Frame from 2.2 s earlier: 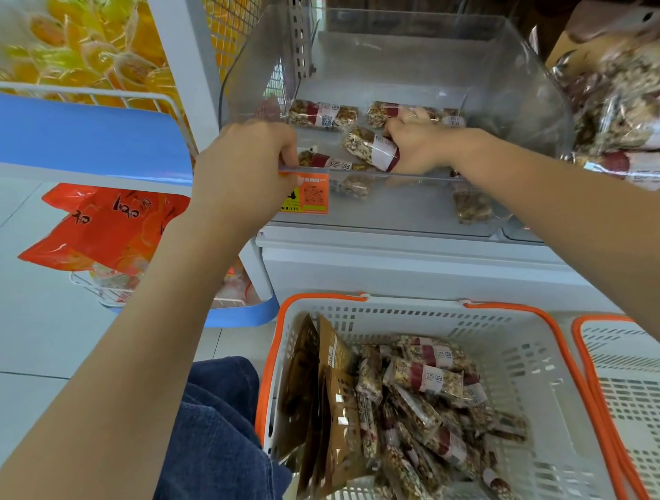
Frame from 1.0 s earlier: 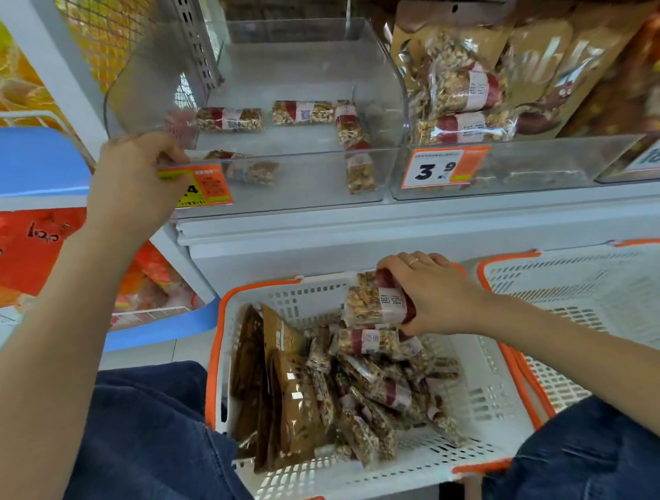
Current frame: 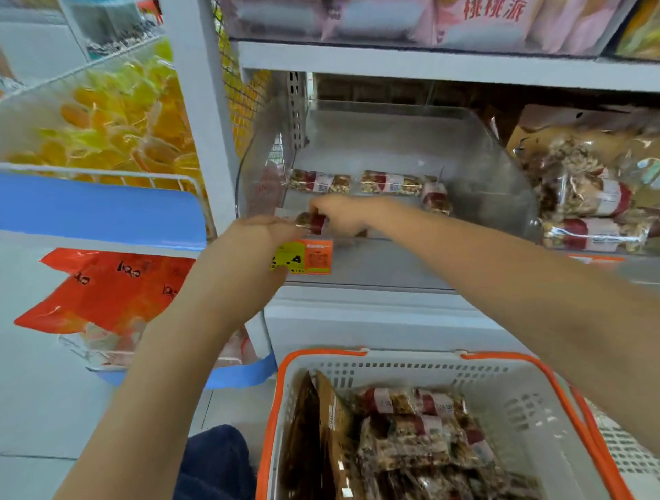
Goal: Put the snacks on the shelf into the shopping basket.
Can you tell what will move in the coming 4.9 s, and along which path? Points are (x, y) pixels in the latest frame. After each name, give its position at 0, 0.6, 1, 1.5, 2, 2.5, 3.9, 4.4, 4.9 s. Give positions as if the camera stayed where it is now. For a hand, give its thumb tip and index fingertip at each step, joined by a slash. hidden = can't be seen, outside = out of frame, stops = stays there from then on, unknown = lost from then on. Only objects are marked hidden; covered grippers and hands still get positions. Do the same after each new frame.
pair of wrapped nut bars: (318, 222) (307, 187) (359, 147) (436, 409) (462, 468) stops
bunch of three wrapped nut bars: (415, 189) (415, 189) (415, 189) (415, 189) (415, 189) (434, 214) (375, 213) (376, 221) (405, 185)
left hand: (285, 259)/(307, 220) (289, 243)/(308, 220) (309, 251)/(319, 229) (342, 288)/(356, 226) (349, 269)/(362, 222) (350, 244)/(364, 229) (354, 248)/(363, 229) (353, 250)/(368, 227) (355, 251)/(364, 234)
right hand: (325, 226)/(319, 221) (311, 206)/(319, 173) (360, 183)/(361, 134) (474, 451)/(436, 371) (457, 207)/(442, 192) (422, 244)/(430, 207) (345, 232)/(351, 157) (360, 240)/(346, 175) (392, 209)/(381, 114)

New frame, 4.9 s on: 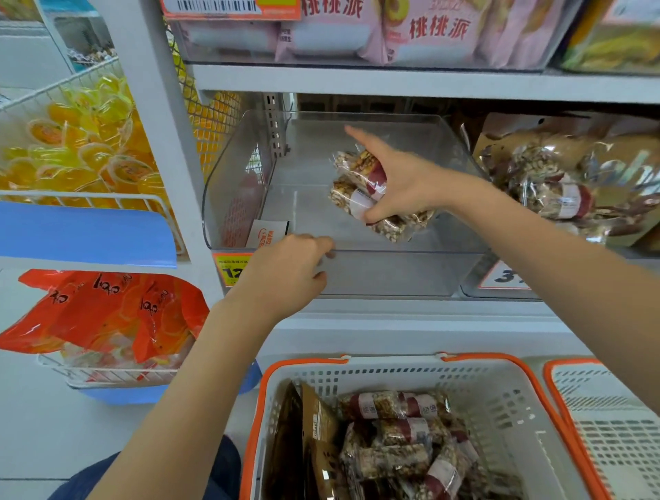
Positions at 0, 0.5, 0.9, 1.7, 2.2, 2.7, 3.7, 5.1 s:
bunch of three wrapped nut bars: (375, 195) (484, 373) (450, 491) outside outside stops
large bunch of wrapped nut bars: (557, 201) (557, 201) (557, 201) (557, 201) (557, 201) (552, 203) (591, 166) (460, 452)
left hand: (326, 262)/(335, 245) (390, 361)/(400, 338) (395, 487)/(411, 453) outside/(432, 486) (448, 441)/(469, 394) (582, 202)/(557, 162) (615, 180)/(586, 103) (476, 486)/(454, 432)
right hand: (362, 219)/(348, 126) (455, 382)/(423, 265) (464, 483)/(431, 409) outside/(455, 459) (507, 409)/(477, 377) (604, 196)/(628, 173) (626, 171)/(658, 128) (510, 465)/(499, 414)

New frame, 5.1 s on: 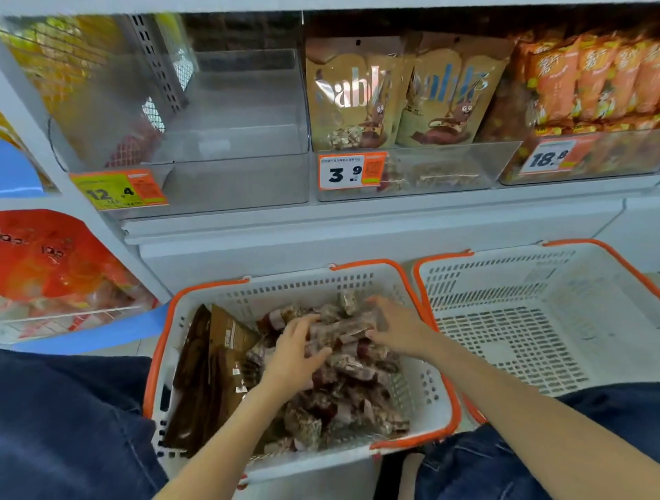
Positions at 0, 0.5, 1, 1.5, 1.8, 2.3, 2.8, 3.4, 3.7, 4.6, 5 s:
clear-wrapped nut bars: (445, 178) (445, 178) (454, 164) (450, 117) (439, 103) (402, 118) (411, 108) (401, 162) (374, 292) (358, 365) (358, 341)
small bunch of wrapped nut bars: (359, 142) (359, 142) (353, 142) (368, 147) (370, 145) (360, 149) (371, 139) (357, 181) (350, 314) (338, 343) hidden
left hand: (333, 346)/(321, 313) (384, 103)/(381, 71) (382, 150)/(378, 120) (377, 153)/(359, 150) (391, 150)/(351, 163) (393, 152)/(356, 173) (398, 145)/(382, 118) (397, 196)/(369, 122) (370, 314)/(345, 265) (340, 346)/(348, 326) (328, 124)/(314, 90)
right hand: (363, 329)/(363, 298) (471, 82)/(464, 79) (446, 179)/(431, 170) (445, 132)/(433, 122) (429, 105)/(417, 114) (385, 101)/(373, 139) (396, 89)/(380, 108) (377, 127)/(369, 118) (352, 263)/(346, 258) (352, 326)/(346, 317) (395, 84)/(395, 61)

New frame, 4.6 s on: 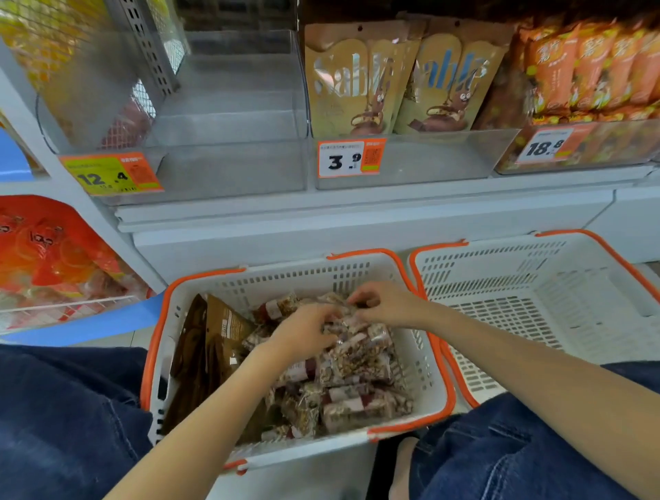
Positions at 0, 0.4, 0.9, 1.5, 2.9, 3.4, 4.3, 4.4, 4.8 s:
clear-wrapped nut bars: (356, 350) (360, 337) stops
brown Sable pouch: (356, 80) (356, 80) (358, 95) (375, 97) (424, 145) stops
brown Sable pouch: hidden hidden hidden (337, 56) (337, 56) (337, 56) (337, 56) (337, 56) (351, 69)
stack of brown Sable pouches: (211, 356) (211, 356) (211, 356) (211, 356) (238, 376) (238, 367) (238, 320) stops
left hand: (339, 332)/(346, 313) (328, 109)/(314, 74) (325, 125)/(318, 70) (328, 77)/(286, 23) (150, 377)/(137, 373) (132, 362)/(136, 352) (332, 128)/(337, 116) (365, 98)/(369, 88) (361, 51)/(356, 12)
right hand: (351, 313)/(344, 304) (396, 69)/(396, 45) (346, 43)/(361, 16) (394, 32)/(399, 36) (182, 336)/(150, 312) (189, 288)/(165, 292) (416, 104)/(394, 97) (447, 96)/(431, 87) (417, 141)/(407, 122)

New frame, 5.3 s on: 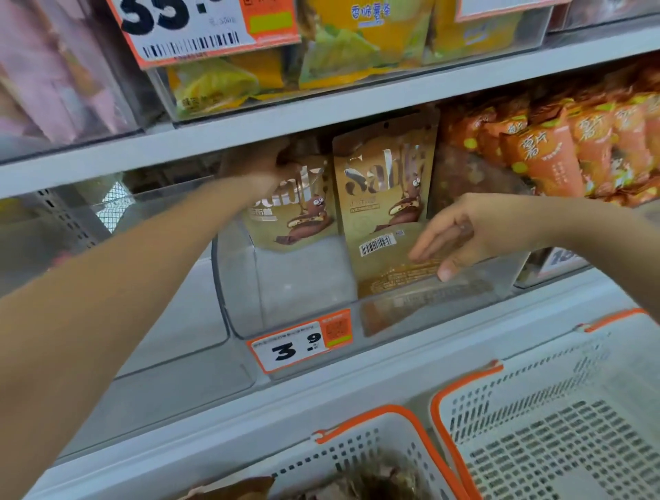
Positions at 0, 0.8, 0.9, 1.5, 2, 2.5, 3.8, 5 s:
brown Sable pouch: (289, 201) (305, 218) (307, 216) (277, 293) outside outside stops
brown Sable pouch: (385, 177) (385, 187) (386, 194) hidden hidden hidden hidden hidden
brown Sable pouch: hidden hidden hidden hidden (347, 194) (347, 194) (372, 178) outside
left hand: (301, 163)/(291, 146) (299, 189)/(289, 193) (297, 183)/(286, 187) (158, 353)/(138, 356) outside outside (336, 171)/(332, 177) outside
right hand: (441, 283)/(407, 262) (389, 153)/(380, 130) (390, 154)/(386, 152) unknown

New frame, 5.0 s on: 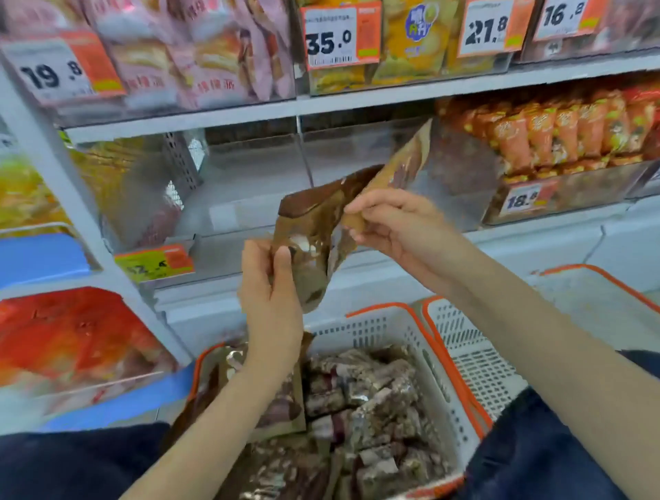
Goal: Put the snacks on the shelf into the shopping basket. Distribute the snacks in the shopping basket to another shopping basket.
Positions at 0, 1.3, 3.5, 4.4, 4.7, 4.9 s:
brown Sable pouch: (392, 180) (302, 410) (302, 410) (226, 414) (230, 404) (207, 419)
brown Sable pouch: (315, 235) (173, 379) stops
white basket with orange handles: (335, 412) (324, 419) (272, 436) (263, 445) stops
white basket with orange handles: (516, 345) (516, 345) (480, 368) (443, 359) stops
left hand: (278, 248)/(283, 267) (150, 451)/(153, 429) outside (174, 412)/(178, 404) (198, 389)/(207, 383) (157, 399)/(165, 390)
right hand: (361, 212)/(348, 212) (424, 387)/(431, 370) (397, 369)/(404, 403) (265, 379)/(258, 359) (262, 361)/(266, 319) (316, 438)/(302, 371)

